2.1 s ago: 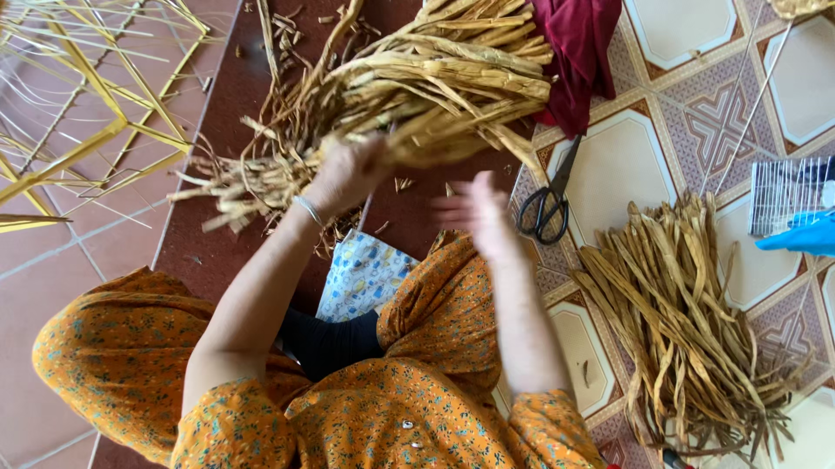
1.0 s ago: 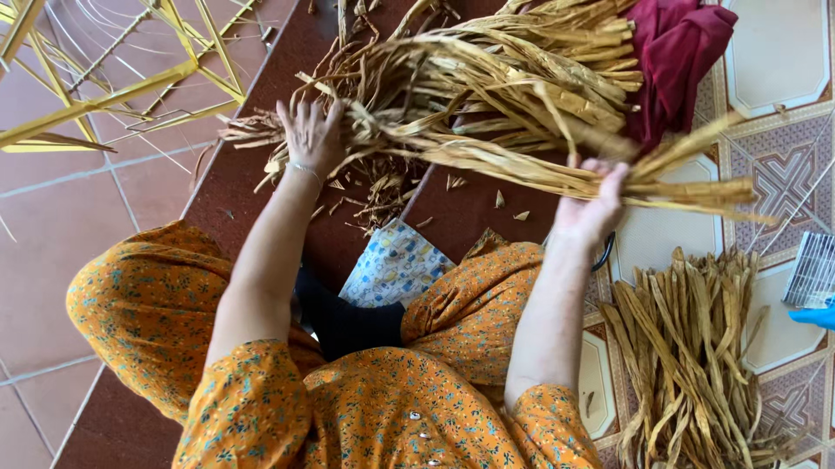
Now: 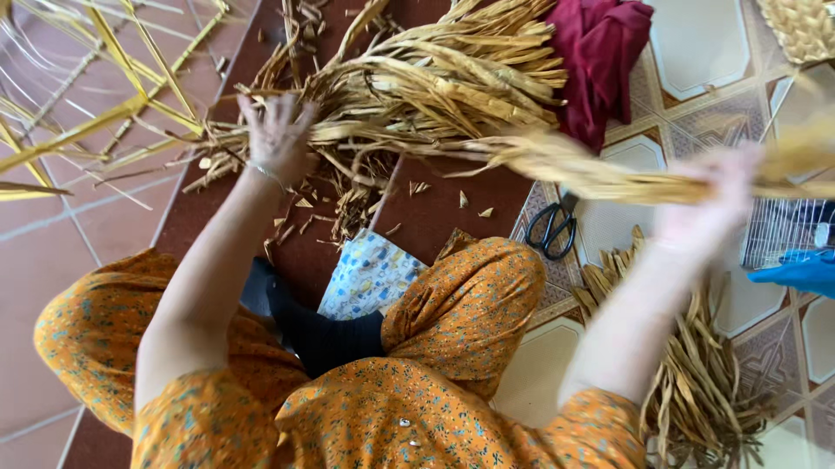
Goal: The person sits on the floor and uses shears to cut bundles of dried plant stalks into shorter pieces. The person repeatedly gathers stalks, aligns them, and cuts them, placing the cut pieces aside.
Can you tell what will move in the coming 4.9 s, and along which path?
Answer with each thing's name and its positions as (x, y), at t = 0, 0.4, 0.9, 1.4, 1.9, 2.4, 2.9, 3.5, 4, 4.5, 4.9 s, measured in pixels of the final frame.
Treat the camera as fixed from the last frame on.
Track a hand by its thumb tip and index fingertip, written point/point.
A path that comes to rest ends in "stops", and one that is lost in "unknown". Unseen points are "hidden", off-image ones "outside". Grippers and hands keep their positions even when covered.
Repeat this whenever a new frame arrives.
handful of dried stalks: (652, 185) (419, 159) (314, 221) (419, 145) (349, 166) (275, 182) (296, 193) (297, 171) (279, 195) (265, 204) (254, 202)
large tied bundle of dried stalks: (417, 85) (407, 110) stops
left hand: (314, 157)/(313, 98) (296, 189)/(295, 143) (193, 180)/(229, 179) (154, 175)/(182, 165) (293, 205)/(272, 164) (255, 166)/(248, 137) (280, 187)/(273, 150) (249, 164)/(272, 152) (247, 188)/(258, 171) (194, 187)/(198, 167) (203, 176)/(222, 164)
right hand: (737, 163)/(752, 157) (387, 165)/(383, 160) (295, 271)/(299, 261) (422, 127)/(405, 112) (344, 192)/(328, 193) (292, 231)/(275, 227) (310, 200)/(304, 185) (303, 188)/(295, 176) (291, 208)/(281, 219) (304, 219)/(293, 223) (292, 226)/(274, 228)

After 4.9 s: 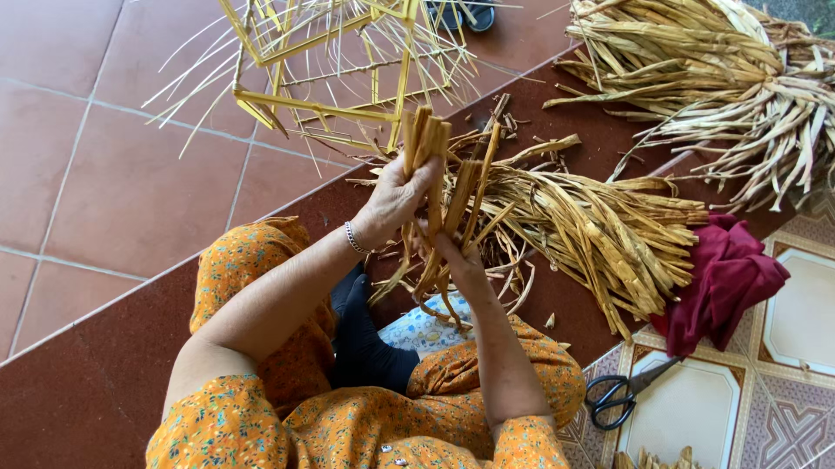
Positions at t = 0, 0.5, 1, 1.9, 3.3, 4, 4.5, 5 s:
black-handled shears: (631, 387) (631, 387) (631, 387) (631, 387) (631, 387) (632, 365) (626, 376) (665, 312)
handful of dried stalks: (437, 202) (452, 209) (424, 186) (434, 195) (457, 237) (411, 146) (405, 147) (430, 171)
left hand: (438, 165)/(445, 167) (461, 213)/(462, 196) (439, 172)/(441, 162) (455, 191)/(456, 187) (466, 254)/(472, 236) (407, 101)/(429, 109) (422, 117)/(429, 121) (452, 154)/(447, 158)
right hand: (441, 234)/(424, 228) (452, 227)/(442, 232) (474, 222)/(454, 237) (452, 226)/(434, 226) (419, 263)/(427, 242) (616, 348)/(624, 353) (611, 373)/(643, 390) (662, 332)/(639, 291)

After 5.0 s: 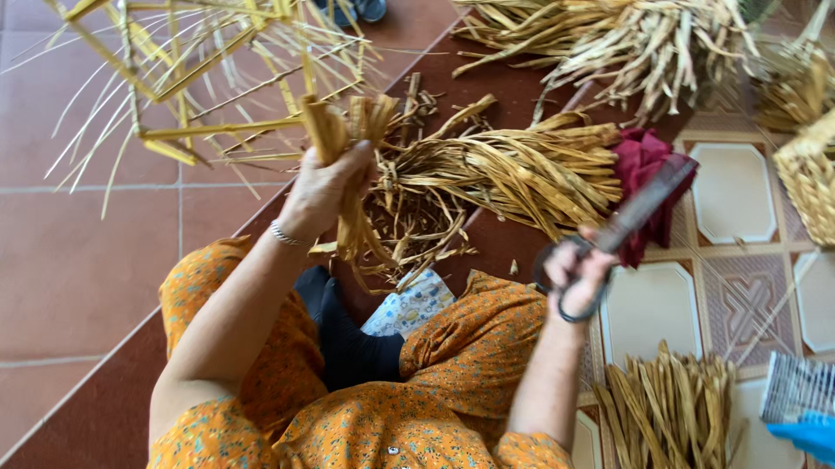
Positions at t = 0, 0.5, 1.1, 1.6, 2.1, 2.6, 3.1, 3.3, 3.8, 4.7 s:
black-handled shears: (607, 244) (426, 203) (427, 204) (419, 216) (463, 205) (424, 204) (419, 208) (434, 215) (476, 211) (417, 213)
handful of dried stalks: (350, 169) (367, 189) (374, 191) (375, 200) (397, 219) (375, 193) (374, 192) (374, 198) (413, 233) (372, 200)
left hand: (366, 147)/(363, 152) (385, 180)/(385, 184) (392, 194)/(392, 185) (383, 181)/(385, 170) (412, 229)/(414, 221) (389, 196)/(389, 186) (390, 199)/(390, 188) (388, 198)/(391, 184) (427, 255)/(431, 213) (379, 178)/(388, 181)
right hand: (610, 263)/(583, 230) (441, 236)/(416, 206) (430, 238)/(414, 213) (417, 252)/(411, 219) (433, 226)/(439, 231) (432, 244)/(416, 212) (423, 244)/(411, 223) (428, 241)/(417, 226) (434, 229)/(456, 207) (423, 252)/(413, 215)

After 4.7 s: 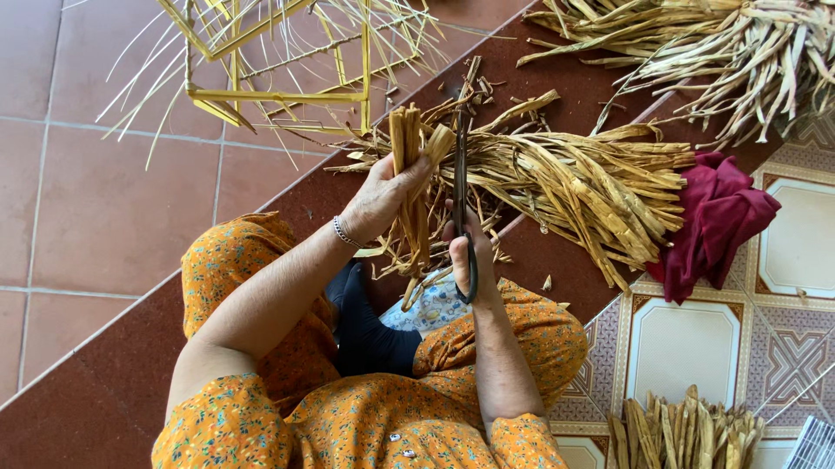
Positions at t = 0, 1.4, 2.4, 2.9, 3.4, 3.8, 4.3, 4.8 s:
black-handled shears: (461, 202) (523, 213) (516, 209) (527, 211) (467, 200) (466, 199) (471, 207) (516, 214)
handful of dried stalks: (415, 182) (454, 216) (457, 219) (447, 222) (417, 178) (417, 179) (418, 180) (447, 210)
left hand: (425, 160)/(432, 164) (458, 239)/(456, 190) (456, 234)/(451, 200) (461, 238)/(471, 217) (436, 180)/(436, 169) (437, 183)/(437, 175) (437, 184)/(438, 181) (452, 219)/(444, 186)
right hand: (460, 242)/(452, 202) (474, 223)/(495, 205) (462, 229)/(488, 203) (483, 220)/(506, 200) (472, 240)/(458, 204) (466, 237)/(454, 206) (468, 235)/(451, 216) (454, 232)/(488, 205)

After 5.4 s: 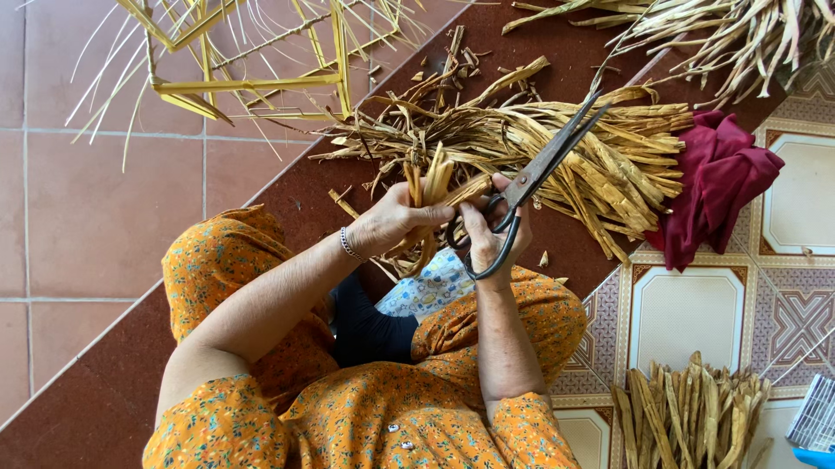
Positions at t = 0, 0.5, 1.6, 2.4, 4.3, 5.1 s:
black-handled shears: (517, 191) (496, 181) (453, 185) (588, 197) (571, 195) (571, 195)
handful of dried stalks: (428, 202) (420, 178) (398, 158) (409, 158) (290, 104) (423, 180)
left hand: (450, 212)/(452, 209) (436, 182)/(444, 165) (417, 159)/(420, 153) (440, 171)/(427, 143) outside/(14, 24) (253, 117)/(199, 80)
right hand: (469, 205)/(498, 178) (471, 208)/(477, 179) (455, 223)/(445, 189) (565, 213)/(599, 202) (475, 179)/(474, 157) (466, 175)/(465, 171)

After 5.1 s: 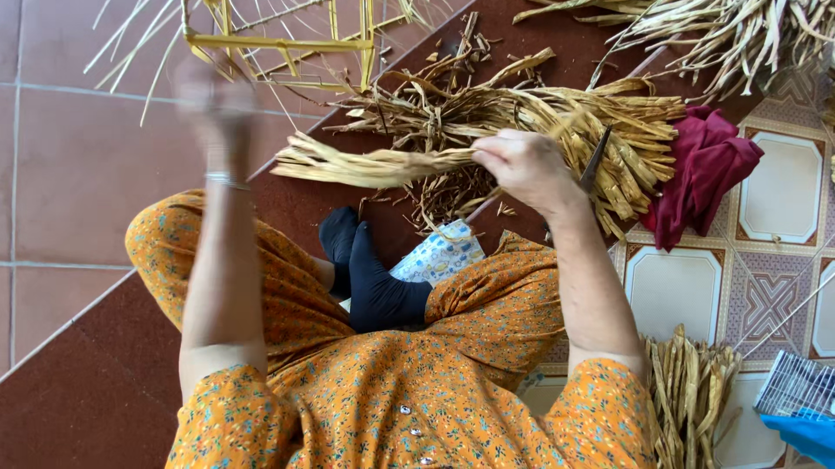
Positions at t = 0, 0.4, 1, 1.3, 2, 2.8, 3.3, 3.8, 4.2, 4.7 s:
black-handled shears: (586, 180) (586, 180) (583, 173) (576, 185) (470, 204) (423, 213) (452, 183) (472, 169) (480, 177) (445, 225)
handful of dried stalks: (431, 162) (396, 166) (351, 153) (355, 155) (348, 152) (352, 147) (355, 149) (360, 157) (357, 156) (330, 139)
left hand: (251, 89)/(196, 45) (427, 163)/(431, 163) (353, 139)/(356, 150) (363, 147)/(366, 142) (369, 145)/(366, 152) (360, 138)/(363, 132) (361, 149)/(364, 140) (372, 160)/(376, 151) (375, 157)/(380, 156) (335, 126)/(350, 131)
right hand: (475, 158)/(474, 154) (462, 169)/(450, 141) (556, 177)/(576, 166) (555, 212)/(581, 201) (477, 233)/(459, 205) (426, 238)/(419, 215) (490, 200)/(424, 192) (485, 189)/(451, 176) (486, 202)/(459, 178) (428, 261)/(428, 231)

